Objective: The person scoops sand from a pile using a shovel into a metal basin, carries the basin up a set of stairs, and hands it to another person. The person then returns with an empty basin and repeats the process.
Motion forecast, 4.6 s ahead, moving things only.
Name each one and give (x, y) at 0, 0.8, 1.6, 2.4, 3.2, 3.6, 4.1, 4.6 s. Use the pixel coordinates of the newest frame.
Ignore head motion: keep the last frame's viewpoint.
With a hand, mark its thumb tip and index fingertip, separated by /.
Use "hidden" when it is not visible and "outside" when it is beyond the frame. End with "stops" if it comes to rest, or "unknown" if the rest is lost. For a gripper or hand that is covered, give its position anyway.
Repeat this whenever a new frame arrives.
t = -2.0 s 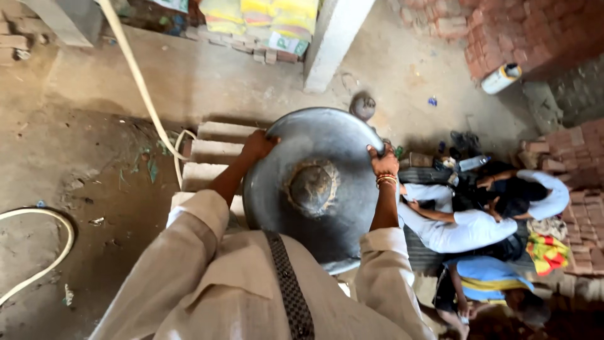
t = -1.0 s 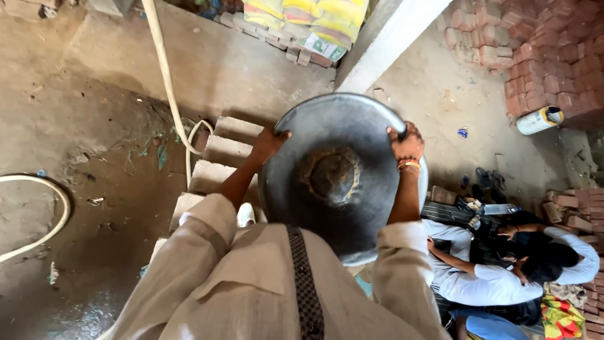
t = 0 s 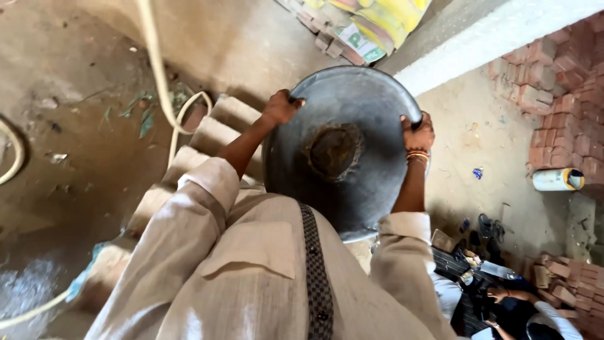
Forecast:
dark metal basin: (342, 151) (347, 131) (345, 66) (333, 42) outside outside outside outside
left hand: (304, 103)/(289, 101) (328, 75)/(316, 73) (302, 35)/(294, 41) (301, 9)/(291, 13) outside outside outside outside
right hand: (403, 117)/(419, 113) (408, 107)/(428, 107) (382, 25)/(395, 18) (368, 10)/(381, 5) outside outside outside outside

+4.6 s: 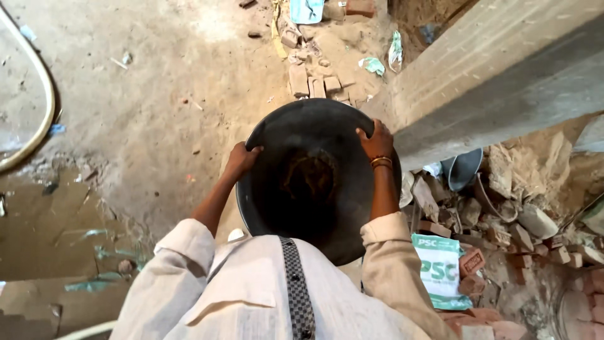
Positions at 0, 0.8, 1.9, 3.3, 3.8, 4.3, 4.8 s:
dark metal basin: (316, 178) (307, 101) (348, 67) (424, 65) (426, 92) (444, 93) (455, 87)
left hand: (262, 146)/(251, 149) (270, 33)/(257, 41) outside outside outside/(442, 4) (477, 14)/(473, 20) (468, 12)/(463, 11)
right hand: (357, 128)/(373, 118) (346, 27)/(358, 19) outside (498, 0)/(508, 10) (479, 57)/(485, 69) (485, 69)/(487, 80) (460, 79)/(459, 83)

